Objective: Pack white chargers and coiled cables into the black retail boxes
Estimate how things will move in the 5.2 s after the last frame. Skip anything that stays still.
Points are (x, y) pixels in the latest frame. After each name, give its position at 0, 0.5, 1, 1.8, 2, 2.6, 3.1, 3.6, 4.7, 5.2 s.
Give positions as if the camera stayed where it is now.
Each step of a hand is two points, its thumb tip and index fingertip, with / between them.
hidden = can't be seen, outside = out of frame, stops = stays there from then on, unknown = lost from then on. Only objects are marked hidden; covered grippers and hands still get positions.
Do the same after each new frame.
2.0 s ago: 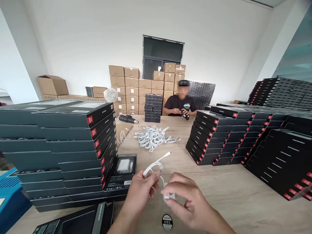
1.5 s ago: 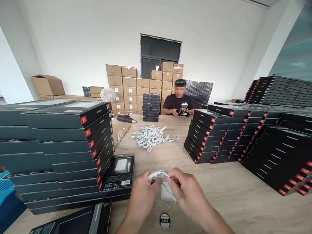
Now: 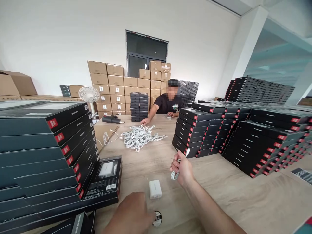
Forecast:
white coiled cable: (176, 171) (159, 170) (149, 175) (144, 186) (143, 185) (152, 193) (150, 197) (149, 202) (145, 194) (149, 200)
white charger in clear plastic tray: (156, 200) (150, 169) (141, 167) (136, 177) (134, 176) (147, 180) (145, 183) (145, 186) (141, 183) (145, 188)
left hand: (150, 209)/(145, 214) (150, 175)/(145, 170) (147, 174)/(141, 172) (137, 171)/(130, 160) (137, 170)/(129, 158) (152, 175)/(142, 161) (151, 178)/(144, 164) (149, 182)/(144, 164) (142, 181)/(141, 166) (146, 178)/(145, 166)
right hand: (177, 150)/(177, 159) (164, 158)/(159, 153) (160, 165)/(154, 156) (159, 166)/(157, 167) (158, 168)/(158, 167) (157, 169)/(151, 166) (156, 176)/(149, 169) (155, 178)/(147, 171) (150, 173)/(146, 166) (151, 171)/(145, 169)

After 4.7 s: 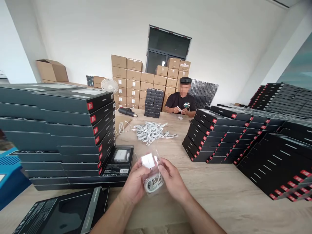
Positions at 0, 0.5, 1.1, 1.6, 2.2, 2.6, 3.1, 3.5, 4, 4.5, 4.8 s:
white coiled cable: (154, 183) (158, 189) (157, 182) (157, 182) (161, 170) (160, 174) (165, 183) (172, 181) (165, 183) (164, 174) (158, 158)
white charger in clear plastic tray: (151, 172) (155, 177) (153, 170) (153, 170) (157, 161) (158, 165) (162, 172) (174, 172) (167, 173) (167, 166) (166, 154)
black retail box with window: (63, 212) (63, 212) (63, 212) (63, 212) (63, 212) (63, 212) (63, 212) (63, 212) outside (132, 230) (144, 211)
left hand: (153, 171)/(153, 157) (157, 169)/(156, 158) (155, 164)/(151, 153) (154, 164)/(151, 155) (164, 172)/(160, 166) (162, 180)/(158, 167) (165, 188)/(164, 172) (126, 223)/(129, 196) outside/(110, 204) outside/(142, 188) (145, 219)/(144, 168)
right hand: (160, 166)/(156, 158) (162, 163)/(155, 161) (161, 166)/(154, 159) (161, 170)/(156, 157) (166, 167)/(162, 157) (163, 174)/(159, 162) (169, 167)/(165, 154) (176, 157)/(175, 154) (173, 159)/(172, 155) (179, 155)/(177, 150) (183, 153)/(183, 147)

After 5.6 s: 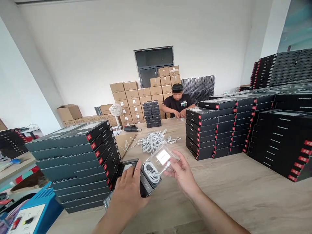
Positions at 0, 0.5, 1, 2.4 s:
white coiled cable: (152, 172) (159, 168) (177, 165) hidden
white charger in clear plastic tray: (158, 163) (163, 159) (171, 158) (165, 179)
black retail box with window: (132, 187) (150, 188) (167, 173) (156, 177)
left hand: (145, 196)/(140, 161) (161, 183)/(152, 152) (175, 178)/(156, 153) (156, 168)/(162, 167)
right hand: (171, 159)/(173, 151) (175, 160)/(170, 150) (181, 152)/(176, 150) (171, 164)/(172, 166)

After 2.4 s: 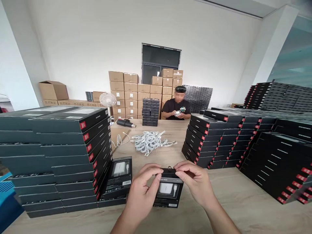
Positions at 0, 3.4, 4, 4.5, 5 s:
black retail box with window: (167, 189) (116, 168) stops
black retail box with window: hidden (213, 183) (160, 215) (157, 167) (152, 171)
left hand: (159, 174)/(164, 174) (156, 189)/(159, 175) (156, 197)/(153, 180) (175, 178)/(173, 150) (170, 186)/(181, 167)
right hand: (177, 172)/(177, 175) (222, 210)/(219, 192) (161, 192)/(161, 196) (184, 165)/(173, 161) (185, 181)/(177, 171)

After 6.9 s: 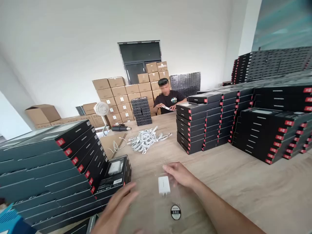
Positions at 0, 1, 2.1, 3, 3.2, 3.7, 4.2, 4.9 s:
white charger in clear plastic tray: (168, 195) (160, 193) (151, 202) stops
white coiled cable: hidden (144, 138) (154, 174) (153, 180) (143, 168) (146, 169) (147, 172) (145, 172)
right hand: (162, 167)/(165, 174) (144, 140)/(144, 134) (155, 157)/(148, 165) unknown

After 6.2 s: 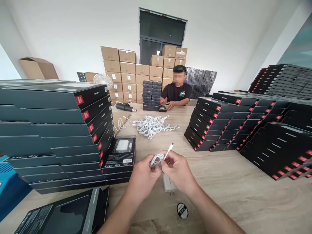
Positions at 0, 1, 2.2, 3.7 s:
left hand: (157, 166)/(157, 170) (157, 160)/(157, 165) (160, 157)/(161, 165) (162, 159)/(161, 164)
right hand: (160, 162)/(157, 158) (163, 162)/(159, 157) (172, 162)/(172, 172) (168, 160)/(167, 160)

